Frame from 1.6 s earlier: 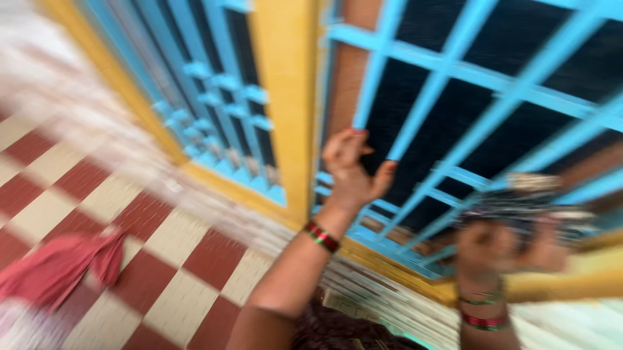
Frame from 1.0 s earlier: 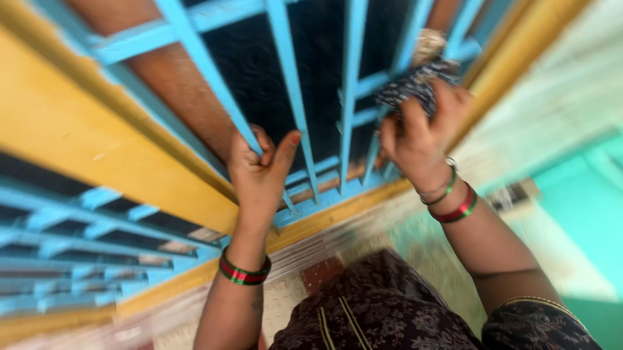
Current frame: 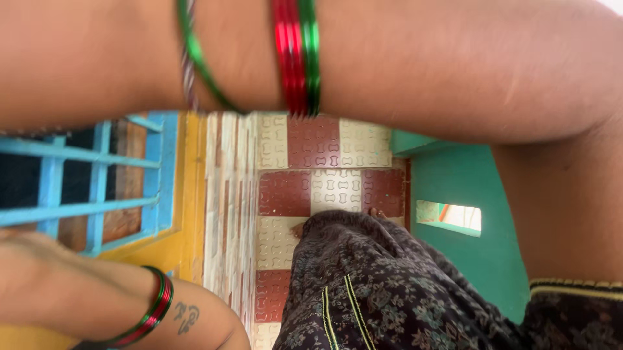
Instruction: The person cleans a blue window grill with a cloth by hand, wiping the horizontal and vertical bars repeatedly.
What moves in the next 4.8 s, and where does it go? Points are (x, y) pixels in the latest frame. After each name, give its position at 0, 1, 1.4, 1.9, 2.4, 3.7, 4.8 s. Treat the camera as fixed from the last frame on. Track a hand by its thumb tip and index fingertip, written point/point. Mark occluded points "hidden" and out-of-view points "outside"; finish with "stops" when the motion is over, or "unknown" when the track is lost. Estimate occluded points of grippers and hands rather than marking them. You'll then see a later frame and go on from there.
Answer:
dark blue cloth with white dots: (130, 79) outside (22, 117) outside outside (85, 208) hidden
left hand: (47, 212)/(74, 211) (65, 281)/(84, 260) outside/(50, 185) (42, 190)/outside (75, 175)/(20, 187) (125, 236)/(82, 217) (68, 137)/(36, 168)
right hand: (112, 80)/(35, 76) outside (83, 181)/(30, 194) unknown

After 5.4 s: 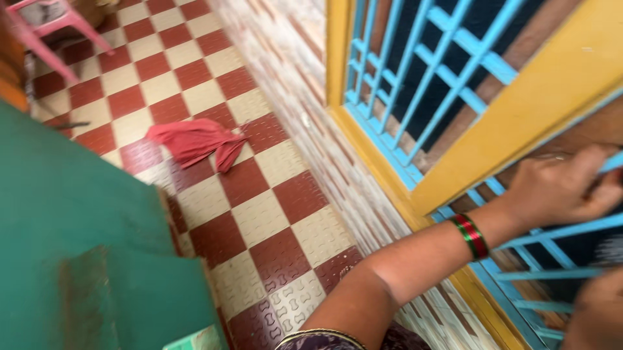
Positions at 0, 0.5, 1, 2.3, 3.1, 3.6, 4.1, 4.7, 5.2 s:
dark blue cloth with white dots: hidden outside outside (544, 248) outside hidden hidden outside outside
left hand: (612, 184)/(596, 169) (589, 166)/(570, 161) (576, 160)/(572, 157) (576, 164)/(577, 159) (563, 161)/(560, 154) (599, 173)/(584, 158) (606, 184)/(590, 165) (584, 180)/(576, 179) (572, 180)/(562, 182)

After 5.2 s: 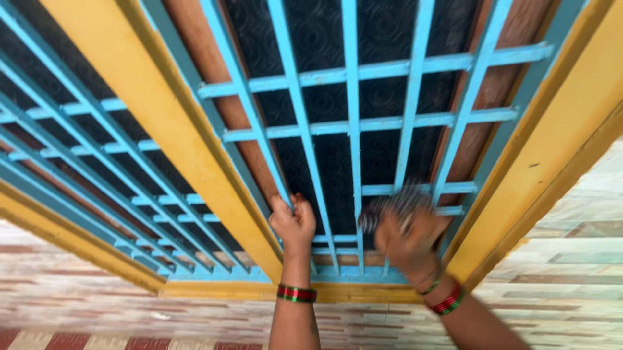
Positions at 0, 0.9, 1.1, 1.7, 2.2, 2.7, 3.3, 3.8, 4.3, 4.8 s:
dark blue cloth with white dots: (397, 206) (396, 266) (430, 201) (389, 234) (359, 267) (337, 226) (365, 230) (444, 191) (408, 242) (412, 269)
right hand: (387, 228)/(390, 216) (396, 279)/(390, 270) (423, 224)/(427, 222) (384, 254)/(383, 253) (357, 280)/(352, 273) (328, 244)/(322, 243) (359, 245)/(354, 244) (436, 219)/(438, 216) (409, 262)/(409, 262) (408, 280)/(404, 278)

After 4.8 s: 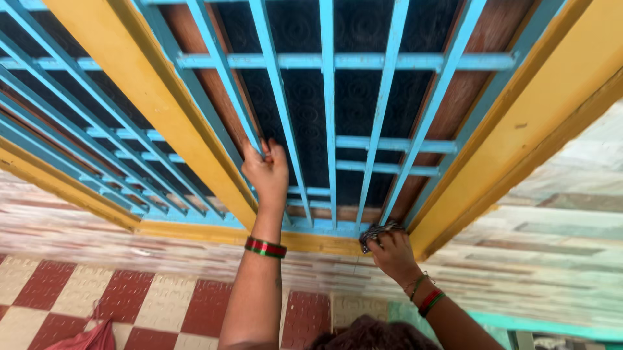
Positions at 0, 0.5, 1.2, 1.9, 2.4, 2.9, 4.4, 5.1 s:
dark blue cloth with white dots: (380, 233) (361, 213) (333, 208) (311, 226) (317, 61) (312, 204) (251, 119) (267, 173)
left hand: (273, 141)/(267, 149) (273, 142)/(266, 149) (273, 141)/(266, 151) (276, 145)/(267, 154) (259, 153)/(269, 147) (290, 189)/(259, 163) (265, 115)/(232, 106) (280, 174)/(256, 163)
right hand: (375, 243)/(371, 241) (358, 227)/(355, 225) (322, 221)/(319, 218) (311, 245)/(301, 242) (312, 93)/(289, 90) (312, 233)/(303, 226) (560, 193)/(502, 224) (403, 152)/(432, 121)

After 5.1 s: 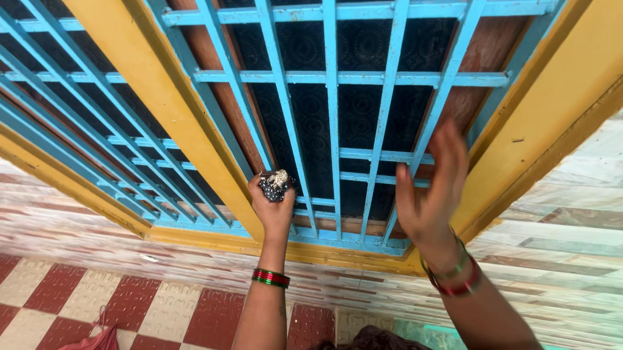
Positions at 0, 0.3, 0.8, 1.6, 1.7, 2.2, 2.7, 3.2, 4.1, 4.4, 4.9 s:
dark blue cloth with white dots: (275, 185) (273, 188) (274, 172) (335, 140) (336, 86) (337, 214) (259, 125) (277, 189) (252, 114) (268, 133) (294, 195)
left hand: (288, 185)/(265, 175) (286, 188)/(261, 178) (302, 171)/(247, 172) (353, 157)/(341, 136) (361, 116)/(357, 86) (346, 220)/(353, 205) (269, 136)/(232, 105) (292, 192)/(260, 178) (294, 141)/(261, 98) (310, 128)/(306, 115) (311, 207)/(306, 199)
right hand: (406, 164)/(433, 135) (442, 96)/(418, 119) (439, 103)/(418, 121) (440, 111)/(417, 120) (445, 115)/(416, 120) (443, 122)/(417, 118) (428, 114)/(414, 116) (417, 120)/(410, 120) (415, 117)/(411, 115) stops

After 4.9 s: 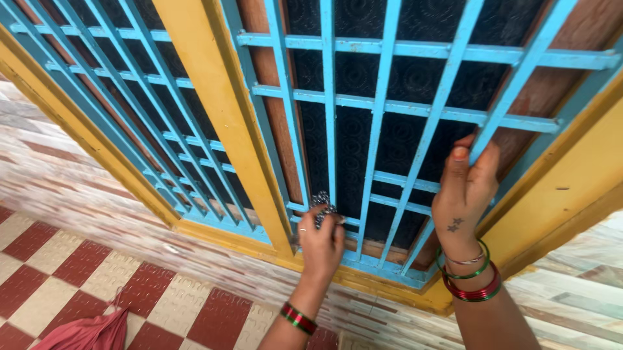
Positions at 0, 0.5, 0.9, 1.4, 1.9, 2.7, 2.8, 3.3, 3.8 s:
dark blue cloth with white dots: (323, 209) (337, 177) (363, 166) (352, 222) (330, 214) (302, 210) (284, 190) (303, 202) (295, 167)
left hand: (337, 223)/(334, 215) (357, 193)/(366, 180) (381, 185)/(385, 173) (369, 231)/(380, 224) (350, 218)/(355, 212) (310, 216)/(295, 202) (296, 198)/(274, 188) (312, 208)/(287, 194) (308, 176)/(279, 163)

